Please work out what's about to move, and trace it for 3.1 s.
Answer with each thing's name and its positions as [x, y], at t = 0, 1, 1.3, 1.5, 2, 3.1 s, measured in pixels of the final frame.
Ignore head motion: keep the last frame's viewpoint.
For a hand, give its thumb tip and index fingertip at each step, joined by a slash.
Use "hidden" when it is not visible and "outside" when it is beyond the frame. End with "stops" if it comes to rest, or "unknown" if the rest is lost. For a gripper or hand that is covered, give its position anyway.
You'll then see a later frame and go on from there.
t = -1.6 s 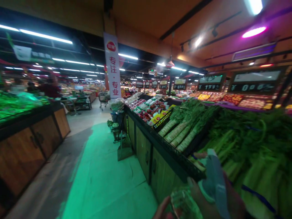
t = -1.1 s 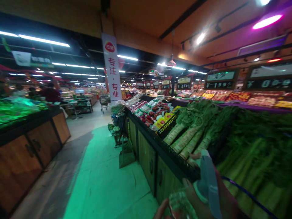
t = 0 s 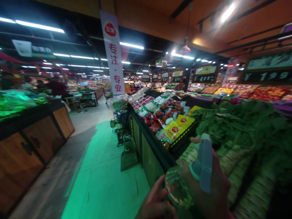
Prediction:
clear yellowish spray bottle with grey trigger head: [190, 178] [118, 128] [120, 120] [124, 113] [128, 106] [107, 104]
left hand: [166, 208]/[166, 176] [113, 148]/[127, 146] [116, 138]/[126, 139] [119, 131]/[126, 131] [125, 122]/[129, 119] [105, 119]/[110, 114]
right hand: [184, 157]/[196, 141] [119, 122]/[125, 112] [121, 116]/[125, 108] [123, 111]/[127, 102] [128, 105]/[129, 99] [107, 101]/[111, 97]

